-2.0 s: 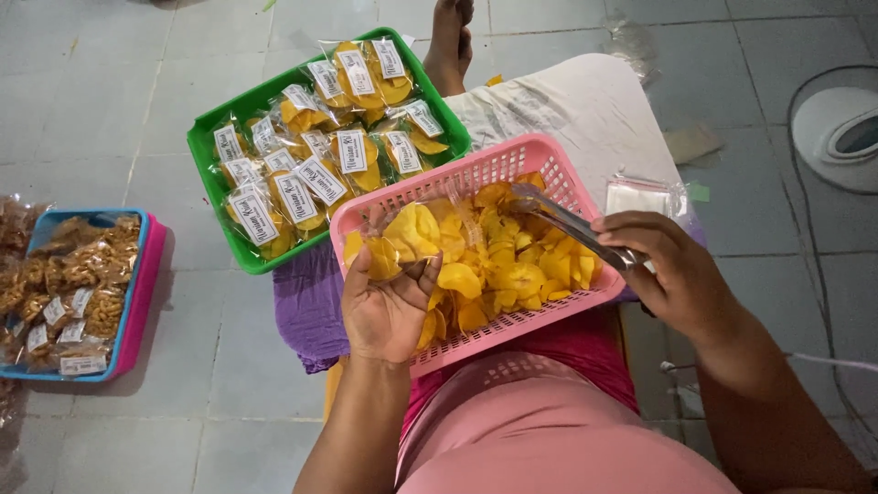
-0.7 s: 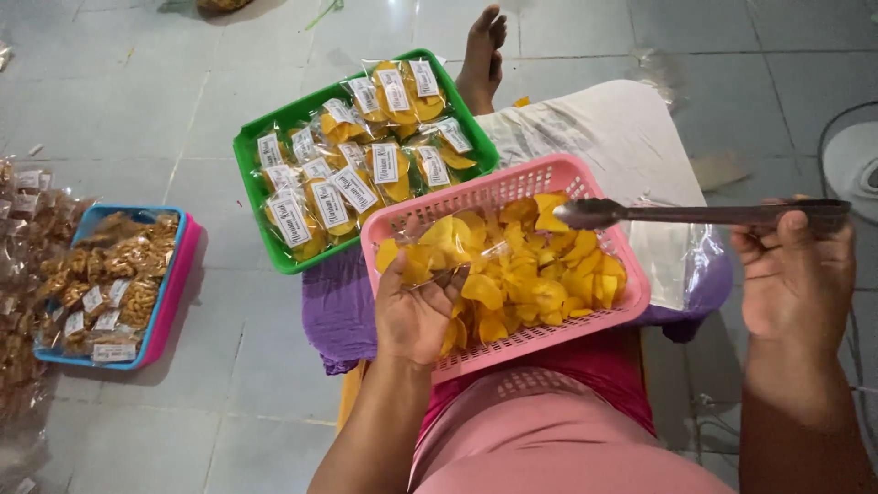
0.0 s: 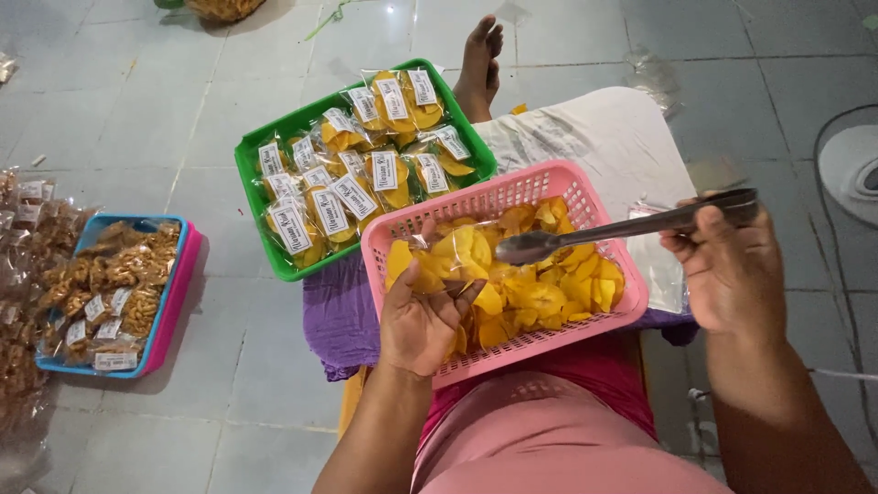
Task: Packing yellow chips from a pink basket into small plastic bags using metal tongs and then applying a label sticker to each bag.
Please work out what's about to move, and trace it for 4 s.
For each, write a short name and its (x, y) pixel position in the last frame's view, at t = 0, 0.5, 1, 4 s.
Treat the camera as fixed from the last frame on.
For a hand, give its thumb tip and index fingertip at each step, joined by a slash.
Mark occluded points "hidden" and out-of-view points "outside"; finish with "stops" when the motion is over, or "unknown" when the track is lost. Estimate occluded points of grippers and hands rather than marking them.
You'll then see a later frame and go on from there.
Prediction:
metal tongs: (628, 228) (648, 229) (559, 259) (558, 267)
clear bag of yellow chips: (446, 258) (442, 257) (416, 250) (609, 269)
left hand: (414, 265)/(439, 247) (407, 267)/(423, 228) (378, 261)/(399, 230) unknown
right hand: (711, 218)/(702, 200) (732, 247)/(750, 212) (604, 313)/(606, 290) (689, 296)/(685, 288)

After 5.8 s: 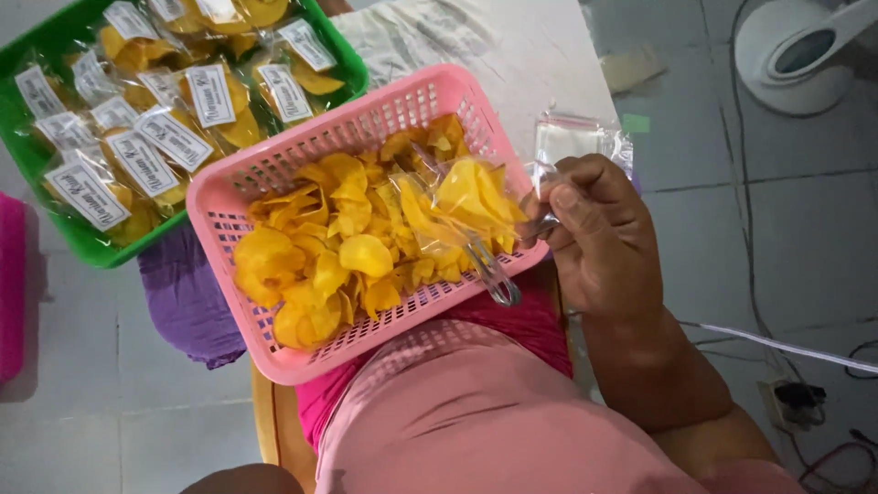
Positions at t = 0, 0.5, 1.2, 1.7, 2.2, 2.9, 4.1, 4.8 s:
clear bag of yellow chips: (469, 203) (460, 308) (352, 270) (358, 261) (388, 271) (427, 292) (423, 315) (426, 310)
white printed label: hidden hidden hidden hidden (613, 142) (509, 183) (463, 257) (445, 272)
left hand: outside/(396, 435) (460, 350)/(441, 245) (368, 298)/(369, 242) (370, 288)/(363, 248) (389, 286)/(392, 260) (420, 315)/(437, 279) (418, 314)/(428, 258) (412, 327)/(418, 238)
right hand: (565, 194)/(558, 192) (522, 314)/(506, 311) (523, 199)/(528, 164) (526, 181)/(527, 175) (623, 146)/(628, 136) (521, 183)/(540, 145) (472, 273)/(457, 231) (469, 258)/(467, 240)

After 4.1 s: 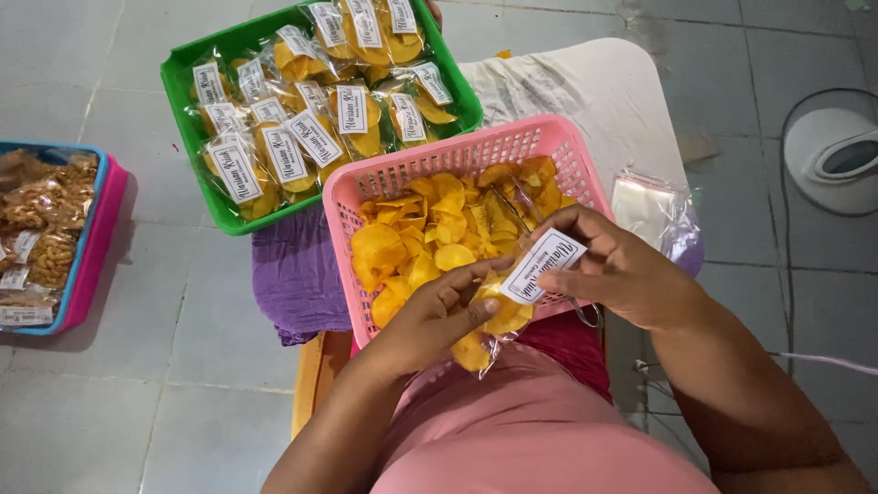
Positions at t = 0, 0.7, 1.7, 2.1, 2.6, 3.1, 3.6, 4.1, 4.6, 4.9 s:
clear bag of yellow chips: (497, 313) (501, 309) (501, 305) (498, 306) (498, 304) (500, 304) (497, 282) (504, 295) (510, 299) (510, 304)
white printed label: (542, 266) (521, 278) (517, 284) (511, 293) (506, 297) (501, 304) (487, 288) (496, 305) (501, 313) (501, 318)
left hand: (493, 311)/(504, 266) (489, 320)/(503, 245) (493, 303)/(509, 248) (483, 285)/(503, 243) (486, 287)/(505, 244) (505, 310)/(511, 251) (492, 298)/(488, 246) (488, 294)/(490, 256) (486, 285)/(488, 270) (490, 286)/(487, 272)
right hand: (550, 280)/(539, 244) (546, 269)/(544, 254) (541, 283)/(539, 252) (546, 278)/(539, 271) (541, 289)/(537, 268) (537, 287)/(526, 272) (553, 275)/(558, 221) (545, 283)/(553, 229) (545, 290)/(562, 233) (539, 297)/(558, 240)

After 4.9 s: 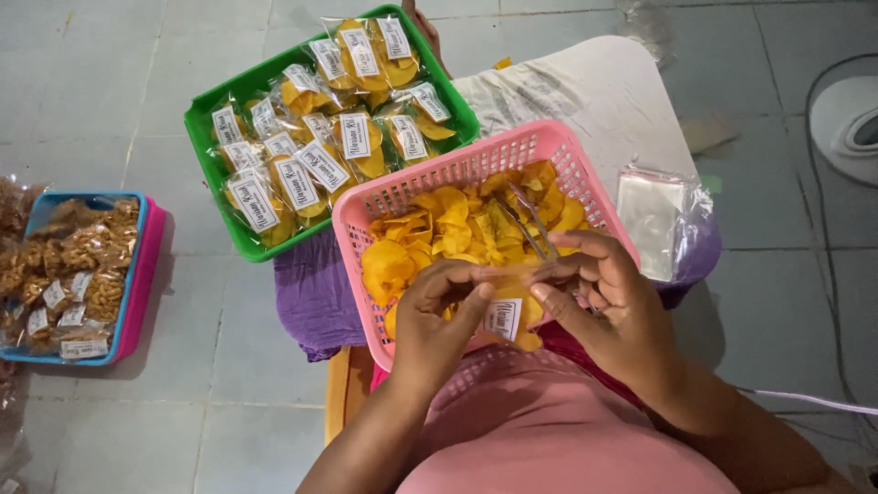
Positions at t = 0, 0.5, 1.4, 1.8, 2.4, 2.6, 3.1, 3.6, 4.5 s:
clear bag of yellow chips: (510, 305) (514, 307) (511, 289) (516, 291) (513, 298) (512, 293) (508, 299) (512, 304) (534, 317)
white printed label: (502, 318) (505, 320) (505, 306) (509, 310) (506, 317) (504, 312) (502, 317) (508, 318) (527, 319)
left hand: (490, 288)/(487, 275) (483, 287)/(475, 288) (475, 288)/(464, 267) (482, 286)/(464, 266) (480, 292)/(450, 276) (477, 290)/(452, 281) (475, 299)/(476, 291) (481, 299)/(485, 282) (522, 325)/(508, 289)
right hand: (536, 295)/(550, 237) (541, 287)/(541, 244) (549, 289)/(538, 276) (547, 290)/(537, 276) (552, 298)/(538, 285) (551, 298)/(538, 282) (534, 299)/(529, 282) (545, 289)/(539, 288) (548, 285)/(545, 278)

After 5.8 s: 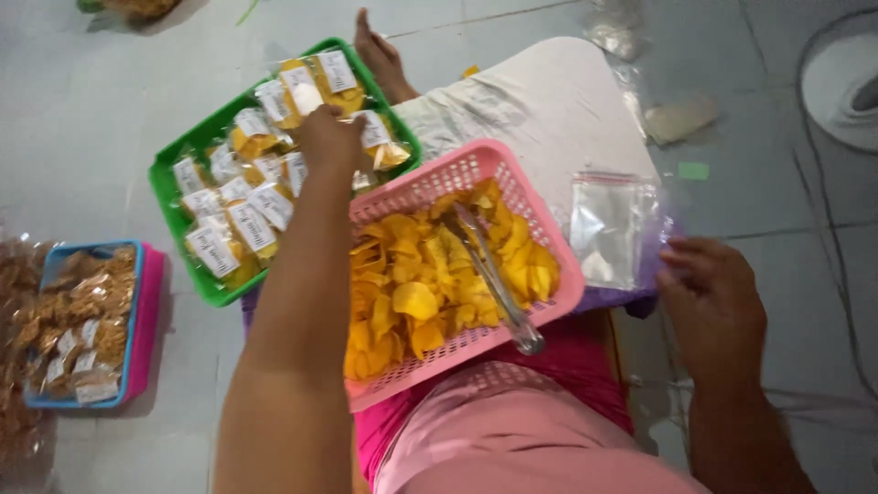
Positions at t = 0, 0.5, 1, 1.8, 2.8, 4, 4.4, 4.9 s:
empty clear plastic bag: (609, 229) (609, 229) (609, 229) (608, 234) (692, 210) (434, 376) (417, 376) (412, 372)
left hand: (359, 120)/(338, 113) (419, 190)/(387, 154) (608, 420)/(631, 369) (590, 362)/(596, 308) (593, 352)/(598, 305) (457, 360)/(453, 361) (450, 347)/(448, 351) (451, 345)/(434, 347)
right hand: (656, 279)/(669, 260) (669, 243)/(659, 232) (645, 249)/(644, 239) (637, 236)/(644, 240) (694, 235)/(705, 214) (496, 328)/(493, 298) (486, 327)/(484, 295) (468, 362)/(464, 333)

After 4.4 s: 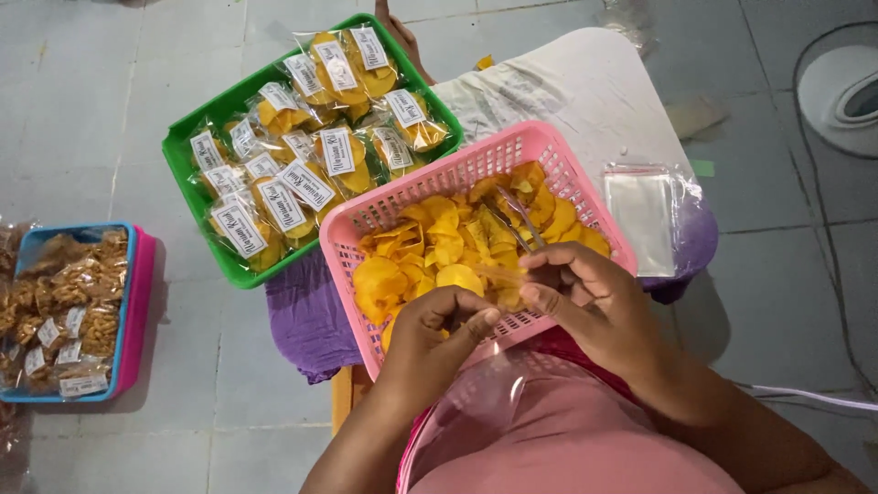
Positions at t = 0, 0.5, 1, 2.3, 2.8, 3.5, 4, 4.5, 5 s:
metal tongs: (524, 231) (524, 231) (524, 231) (524, 231) (524, 231) (524, 231) (538, 255) (565, 268) (617, 356)
empty clear plastic bag: (491, 336) (484, 333) (479, 319) (445, 302) (448, 307) (425, 305) (374, 295) (378, 288) (378, 286)
left hand: (493, 319)/(490, 324) (491, 319)/(474, 321) (481, 315)/(484, 308) (448, 309)/(453, 291) (451, 306)/(445, 299) (383, 282)/(380, 240) (313, 279)/(311, 247) (318, 273)/(316, 245) (319, 273)/(316, 245)
right hand: (533, 298)/(530, 267) (516, 332)/(514, 302) (516, 342)/(509, 318) (519, 325)/(488, 299) (505, 344)/(478, 297) (498, 347)/(471, 309) (578, 337)/(562, 290) (599, 313)/(603, 273) (624, 383)/(632, 359)

